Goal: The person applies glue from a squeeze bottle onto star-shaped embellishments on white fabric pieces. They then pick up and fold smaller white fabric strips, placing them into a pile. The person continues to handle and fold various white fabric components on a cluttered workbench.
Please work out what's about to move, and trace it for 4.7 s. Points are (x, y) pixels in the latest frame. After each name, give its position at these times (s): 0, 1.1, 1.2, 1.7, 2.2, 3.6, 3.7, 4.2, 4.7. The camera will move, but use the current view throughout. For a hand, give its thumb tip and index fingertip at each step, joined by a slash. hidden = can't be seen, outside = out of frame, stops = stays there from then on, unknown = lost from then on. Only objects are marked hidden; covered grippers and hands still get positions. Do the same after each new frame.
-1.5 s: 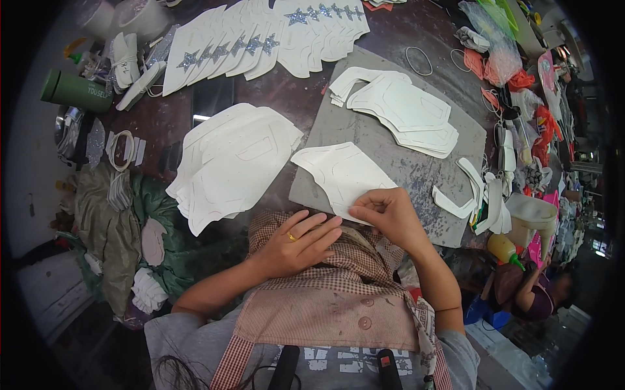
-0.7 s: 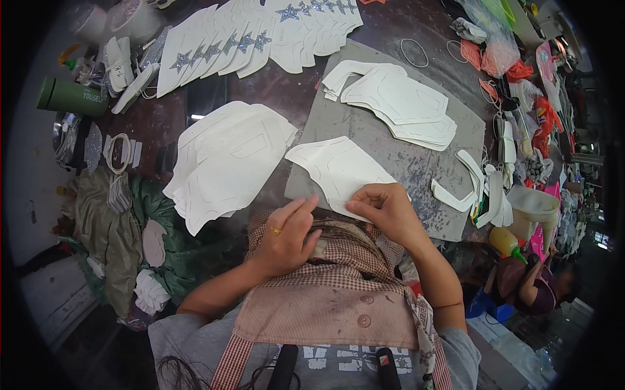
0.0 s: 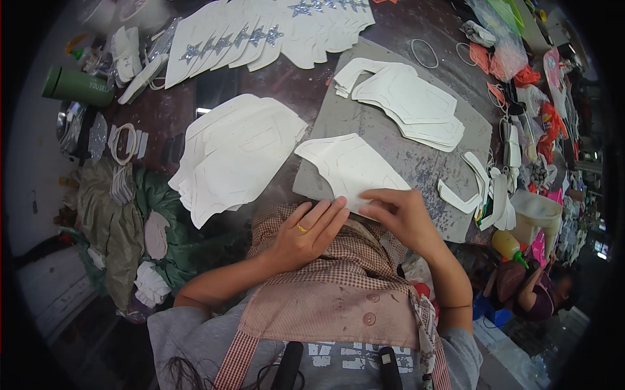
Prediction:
white fabric shoe panel: (350, 169) (351, 176) (349, 175) (350, 170) (323, 189) (237, 155) stops
white fabric shoe panel: (405, 93) (405, 93) (405, 93) (405, 93) (405, 93) (365, 187) (360, 184) (356, 170) (352, 170)
curved white fabric strip: (335, 185) (339, 200) (337, 199) (332, 192) hidden hidden hidden hidden hidden
curved white fabric strip: (467, 206) (467, 206) (467, 206) (467, 206) (446, 194) (465, 204) (432, 207) (348, 201) (344, 198)
left hand: (329, 229)/(342, 209) (362, 241)/(386, 217) (362, 240)/(387, 216) (374, 226)/(386, 208) (287, 182)/(309, 160) (347, 181)/(357, 164) (338, 207)/(346, 187) (323, 208)/(332, 183) (318, 225)/(323, 206)
right hand: (366, 210)/(371, 206) (410, 211)/(415, 197) (411, 208)/(415, 196) (415, 201)/(422, 195) (447, 204)/(455, 190) (460, 210)/(460, 206) (436, 212)/(435, 205) (357, 209)/(361, 206) (357, 204)/(360, 204)

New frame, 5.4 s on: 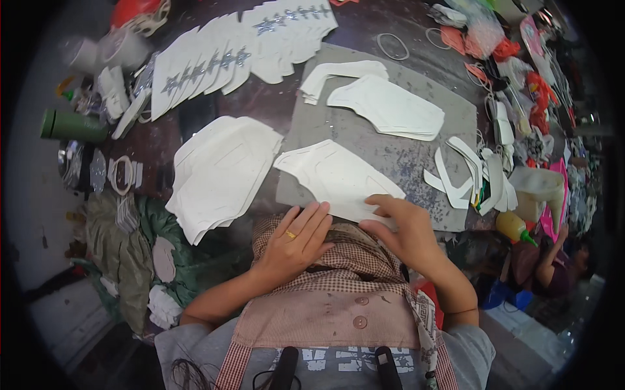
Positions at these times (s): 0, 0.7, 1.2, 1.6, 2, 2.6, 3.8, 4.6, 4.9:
white fabric shoe panel: (338, 177) (348, 178) (358, 182) (363, 180) (392, 221) (244, 192) stops
white fabric shoe panel: (387, 106) (387, 106) (387, 106) (387, 106) (387, 106) (400, 110) (401, 104) (349, 183) (349, 183)
white fabric shoe panel: hidden hidden hidden hidden hidden hidden hidden (402, 113) (377, 59)
curved white fabric strip: (450, 190) (450, 190) (450, 190) (450, 190) (453, 171) (426, 188) (454, 109) (440, 146) (434, 134)
left hand: (328, 245)/(328, 217) (322, 234)/(343, 212) (357, 245)/(379, 221) (375, 229)/(385, 207) (332, 204)/(358, 186) (391, 139)/(392, 117) (392, 107)/(395, 101) (406, 106)/(414, 95) (384, 49)/(379, 44)
right hand: (367, 216)/(373, 213) (377, 217)/(384, 217) (402, 207)/(407, 196) (405, 198)/(411, 189) (438, 180)/(443, 169) (417, 188)/(418, 185) (442, 99)/(440, 102) (426, 147)/(432, 146) (422, 137)/(429, 136)

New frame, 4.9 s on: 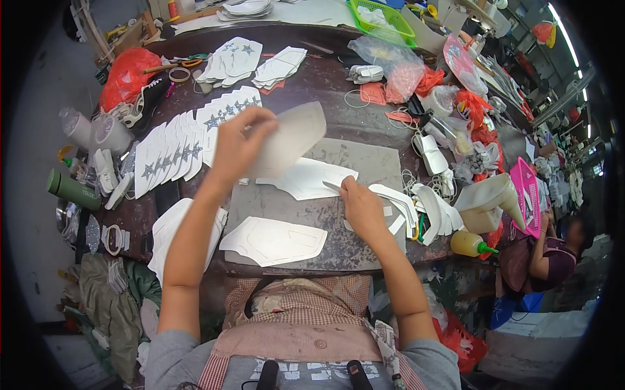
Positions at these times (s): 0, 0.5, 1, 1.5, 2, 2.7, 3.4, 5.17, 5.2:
white fabric shoe panel: (274, 240) (279, 241) (276, 236) (267, 233) (267, 233) (275, 237) (278, 236) (184, 238) (184, 238)
white fabric shoe panel: (285, 139) (258, 148) (258, 148) (258, 148) (258, 148) (258, 148) (258, 148) (263, 189) (270, 210)
curved white fabric strip: (335, 187) (368, 201) (321, 233) (266, 256) (266, 254) (269, 257) (269, 259) hidden hidden
curved white fabric strip: (395, 225) (395, 225) (395, 225) (395, 225) (395, 225) (395, 225) (395, 225) (356, 226) (357, 227)
left hand: (280, 133)/(278, 129) (289, 263)/(285, 224) (280, 265)/(281, 223) (266, 280)/(250, 252) (278, 293)/(269, 268) (267, 288)/(285, 266) (302, 291)/(317, 265) (239, 194)/(245, 183) (249, 220)/(256, 209)
right hand: (343, 192)/(349, 189) (366, 194)/(368, 192) (328, 240)/(331, 238) (284, 258)/(290, 258) (285, 258)/(291, 258) (316, 264)/(318, 261) (334, 250)/(338, 237) (361, 220)/(360, 219) (362, 220)/(361, 219)

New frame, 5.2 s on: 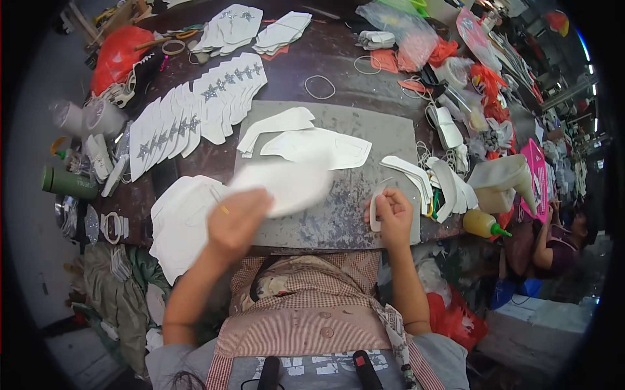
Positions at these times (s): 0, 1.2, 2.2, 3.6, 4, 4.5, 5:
white fabric shoe panel: (278, 186) (273, 210) (280, 212) (293, 220) (186, 217) stops
white fabric shoe panel: (320, 147) (320, 147) (320, 147) (320, 147) (320, 147) (326, 148) (282, 210)
curved white fabric strip: (376, 206) (270, 233) (279, 234) hidden hidden hidden hidden
curved white fabric strip: hidden (260, 128) (260, 128) (260, 128) (260, 128) (389, 196) (426, 223)
left hand: (255, 198)/(263, 185) (271, 260)/(262, 235) (283, 265)/(289, 241) (280, 223)/(293, 201) (178, 223)/(164, 203) (317, 169)/(316, 147) (274, 245)/(278, 231)
right hand: (376, 195)/(375, 194) (292, 232)/(300, 235) (326, 233)/(326, 228) (330, 197)/(329, 192) (276, 130)/(275, 125) (378, 191)/(381, 187) (401, 215)/(398, 206)

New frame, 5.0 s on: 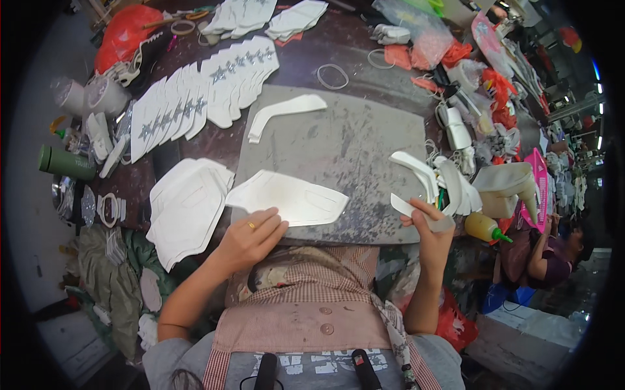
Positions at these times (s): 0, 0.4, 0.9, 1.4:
curved white fabric strip: (433, 222) (315, 210) (310, 206) (310, 207)
left hand: (278, 233)/(284, 220) (282, 252)/(262, 221) (279, 250)/(260, 215) (274, 254)/(263, 233)
right hand: (408, 212)/(405, 203) (299, 223)/(303, 220) stops

